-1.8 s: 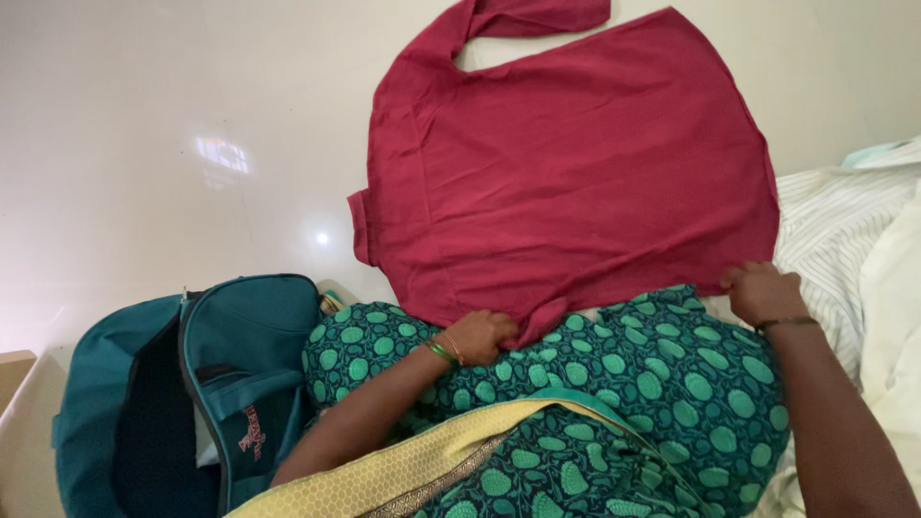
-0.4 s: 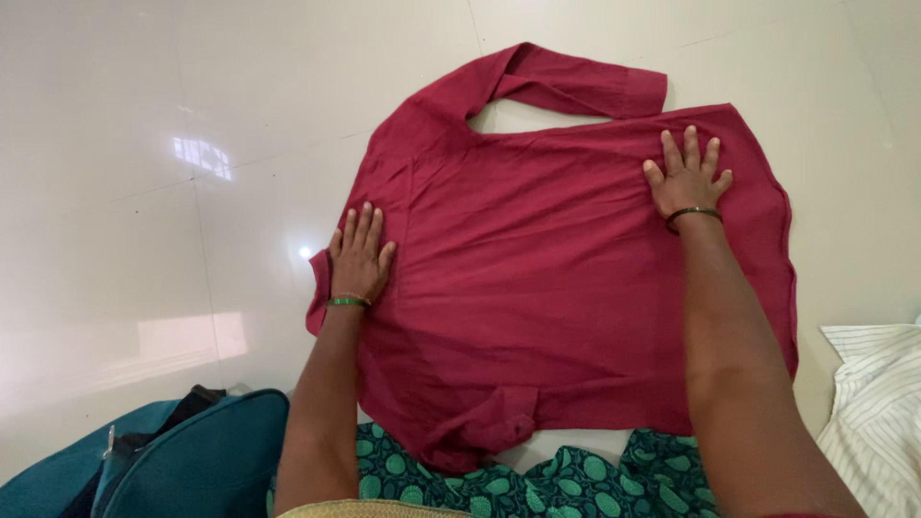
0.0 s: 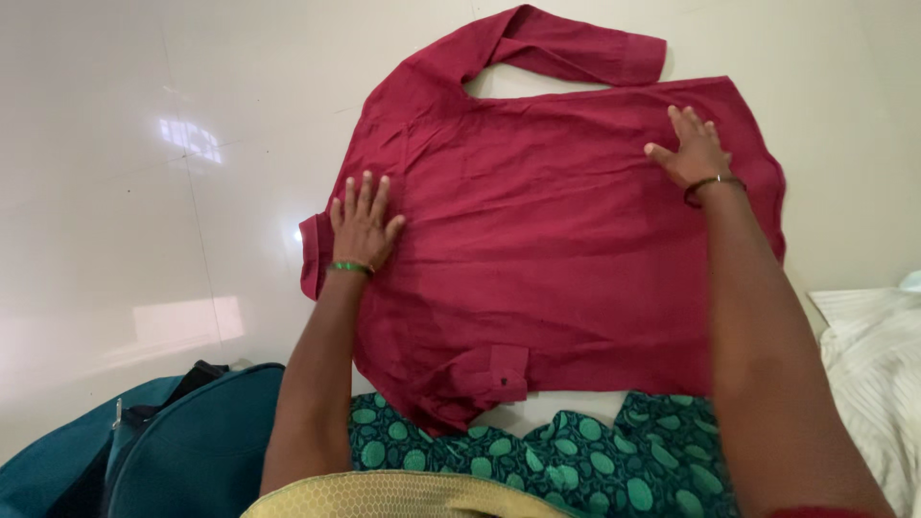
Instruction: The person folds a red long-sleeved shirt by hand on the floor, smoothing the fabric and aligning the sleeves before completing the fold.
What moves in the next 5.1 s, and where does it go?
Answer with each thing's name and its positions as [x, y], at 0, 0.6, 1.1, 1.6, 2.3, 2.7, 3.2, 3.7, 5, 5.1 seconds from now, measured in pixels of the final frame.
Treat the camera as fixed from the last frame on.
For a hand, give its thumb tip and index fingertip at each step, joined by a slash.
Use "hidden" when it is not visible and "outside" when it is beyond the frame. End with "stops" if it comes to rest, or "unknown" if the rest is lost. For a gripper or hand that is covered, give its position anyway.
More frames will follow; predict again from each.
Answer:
red long-sleeved shirt: [547, 237] [570, 255] [574, 262] [573, 265] [564, 270] [567, 275] [576, 274] stops
left hand: [402, 216]/[384, 178] [451, 402]/[455, 357] [462, 420]/[463, 407] [469, 439]/[470, 432] [458, 394]/[460, 400] [454, 431]/[447, 424] [488, 439]/[489, 427] [495, 447]/[469, 426] [491, 441]/[468, 421] [492, 449]/[464, 421]
right hand: [644, 151]/[674, 110] [779, 384]/[801, 375] [746, 397]/[765, 401] [765, 405]/[764, 399] [768, 403]/[768, 380] [793, 385]/[777, 375] [773, 394]/[778, 383] [783, 387]/[786, 379] [789, 426]/[783, 417] [785, 428]/[785, 420]

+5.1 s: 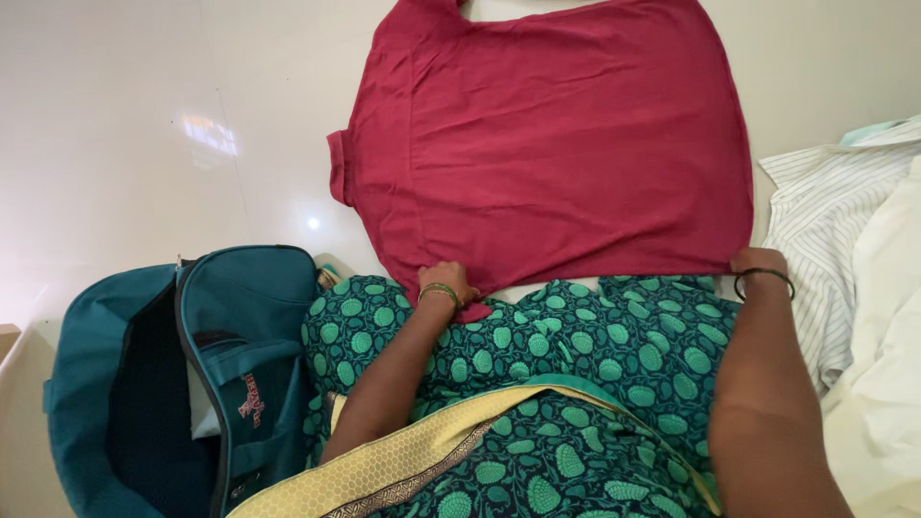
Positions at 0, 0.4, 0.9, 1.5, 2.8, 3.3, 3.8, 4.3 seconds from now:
left hand: [480, 292]/[457, 277] [477, 253]/[462, 247] [479, 280]/[449, 213] [509, 263]/[495, 205] [453, 173]/[437, 145] [433, 165]/[418, 136] [422, 147]/[407, 121] [391, 137]/[371, 115]
right hand: [734, 267]/[735, 263] [723, 233]/[715, 230] [664, 268]/[661, 265] [564, 257]/[577, 198] [649, 172]/[681, 144] [651, 170]/[682, 144] [651, 169]/[682, 143] [667, 150]/[708, 136]

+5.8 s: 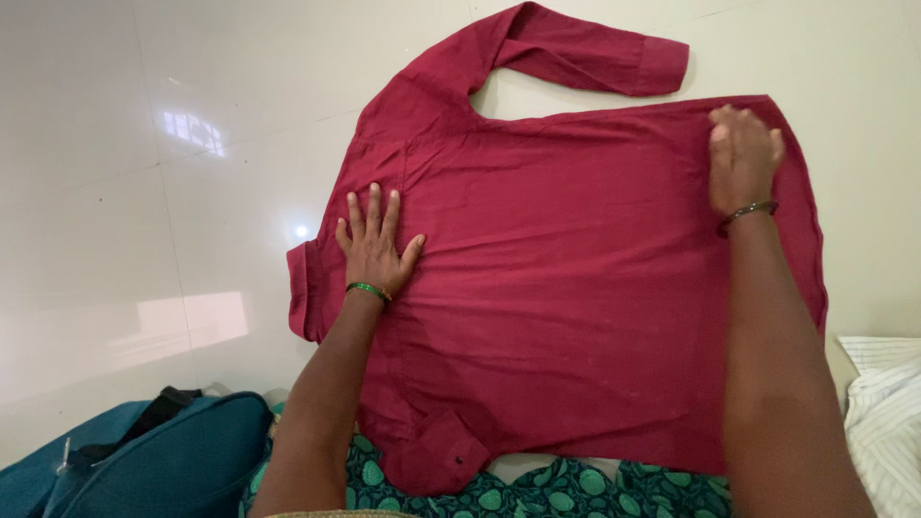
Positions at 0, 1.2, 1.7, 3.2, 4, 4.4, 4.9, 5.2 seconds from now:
left hand: [425, 236]/[395, 189] [398, 230]/[377, 192] [412, 181]/[385, 146] [383, 203]/[354, 170] [388, 195]/[360, 161] stops
right hand: [724, 123]/[715, 116] [650, 167]/[685, 132] [655, 169]/[714, 130] [660, 152]/[711, 126] [664, 217]/[705, 178] [742, 215]/[797, 200] [658, 290]/[719, 253] [743, 294]/[800, 273]

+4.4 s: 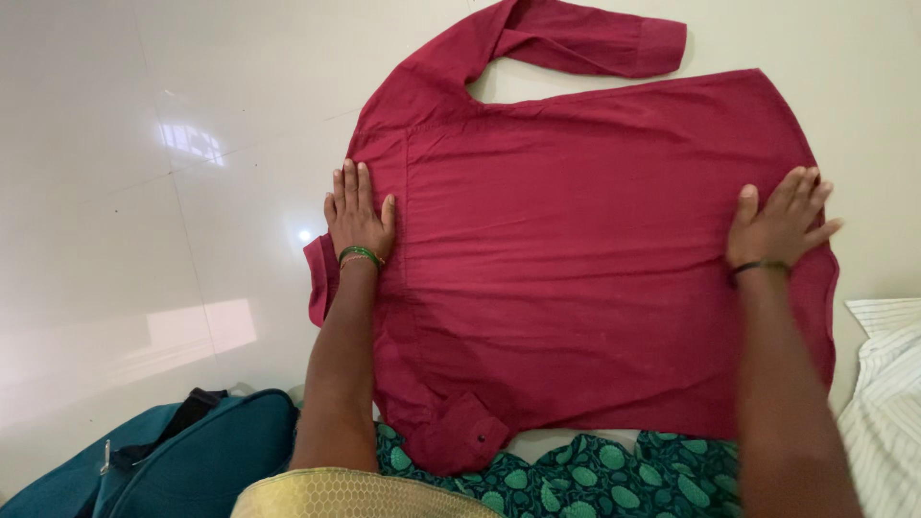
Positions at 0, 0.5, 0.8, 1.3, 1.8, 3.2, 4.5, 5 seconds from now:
red long-sleeved shirt: [573, 256] [573, 256] [573, 256] [573, 256] [573, 256] [573, 256] [559, 233] [586, 266]
left hand: [389, 194]/[359, 163] [388, 188]/[357, 157] [388, 188]/[356, 158] [386, 188]/[355, 159] [499, 289]/[480, 249] [391, 292]/[356, 263] [489, 410]/[475, 348] [481, 436]/[475, 426]
right hand: [740, 186]/[794, 167] [661, 266]/[720, 225] [747, 265]/[802, 240] [678, 269]/[727, 239] [670, 268]/[719, 236] [420, 349]/[422, 297] [795, 387]/[807, 382] [836, 406]/[842, 398]

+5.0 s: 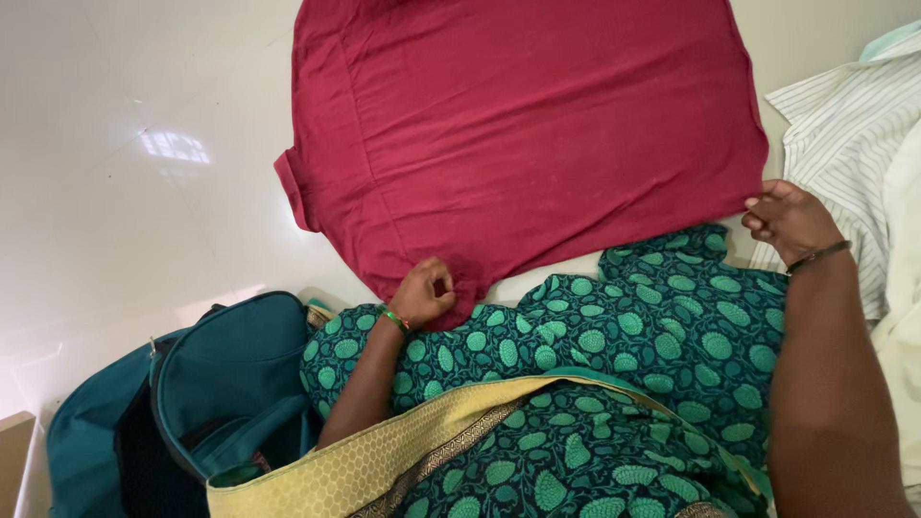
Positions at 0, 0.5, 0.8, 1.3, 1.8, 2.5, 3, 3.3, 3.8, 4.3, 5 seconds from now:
left hand: [450, 296]/[444, 289] [442, 297]/[432, 289] [429, 254]/[430, 236] [434, 268]/[382, 210] [446, 206]/[430, 174] [420, 180]/[398, 152] [379, 159]/[353, 136] [382, 155]/[357, 137] [385, 102]/[361, 80] [346, 105]/[317, 86] [347, 87]/[314, 72]
right hand: [750, 205]/[753, 196] [750, 211]/[748, 216] [730, 185]/[730, 177] [708, 155]/[691, 156] [474, 219]/[468, 176] [571, 113]/[597, 72] [555, 89]/[571, 46] [625, 21]/outside [466, 72]/[464, 31] outside outside

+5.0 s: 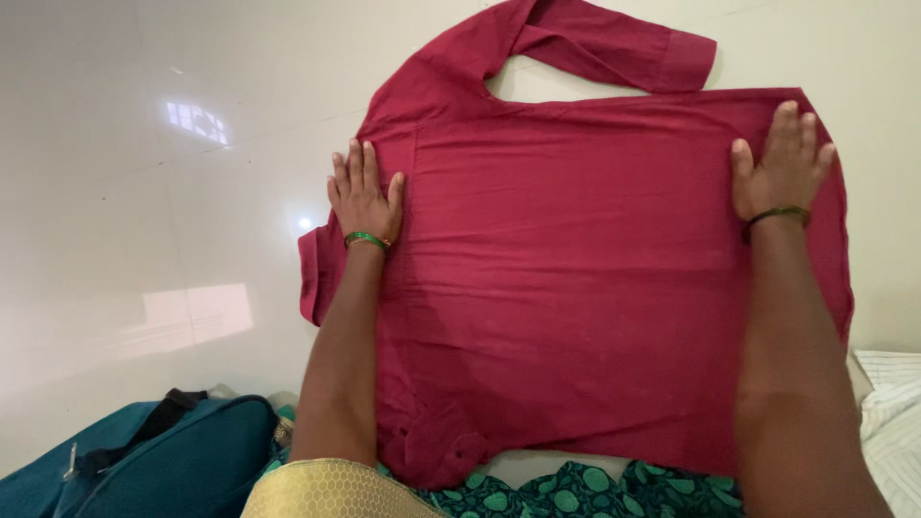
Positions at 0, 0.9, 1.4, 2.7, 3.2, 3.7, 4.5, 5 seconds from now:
red long-sleeved shirt: [573, 270] [573, 270] [573, 270] [578, 300] [569, 213] [569, 223] [570, 281] [570, 273]
left hand: [400, 174]/[365, 143] [409, 315]/[381, 273] [408, 373]/[371, 331] [261, 406]/[260, 409] [355, 148]/[317, 130] [368, 317]/[342, 283] [345, 359]/[338, 358] [435, 340]/[390, 315]
right hand: [736, 140]/[788, 105] [740, 329]/[791, 297] [748, 403]/[807, 379] [813, 429]/[814, 421] [774, 294]/[781, 287] [787, 327]/[807, 322] [790, 432]/[818, 396] [791, 360]/[813, 370]

